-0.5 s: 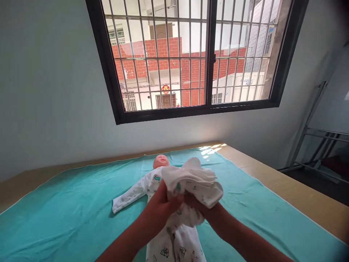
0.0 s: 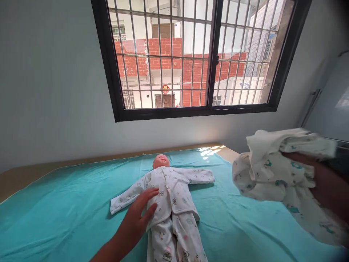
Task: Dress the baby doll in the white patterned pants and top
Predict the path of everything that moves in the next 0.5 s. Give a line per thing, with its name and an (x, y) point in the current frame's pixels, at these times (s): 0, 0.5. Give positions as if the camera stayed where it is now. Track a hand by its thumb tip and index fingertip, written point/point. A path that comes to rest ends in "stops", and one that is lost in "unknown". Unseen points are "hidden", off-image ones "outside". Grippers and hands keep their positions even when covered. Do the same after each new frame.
white baby clothes with teal print: (223, 197) (245, 203)
left hand: (156, 204)/(159, 193) (165, 223)/(170, 211)

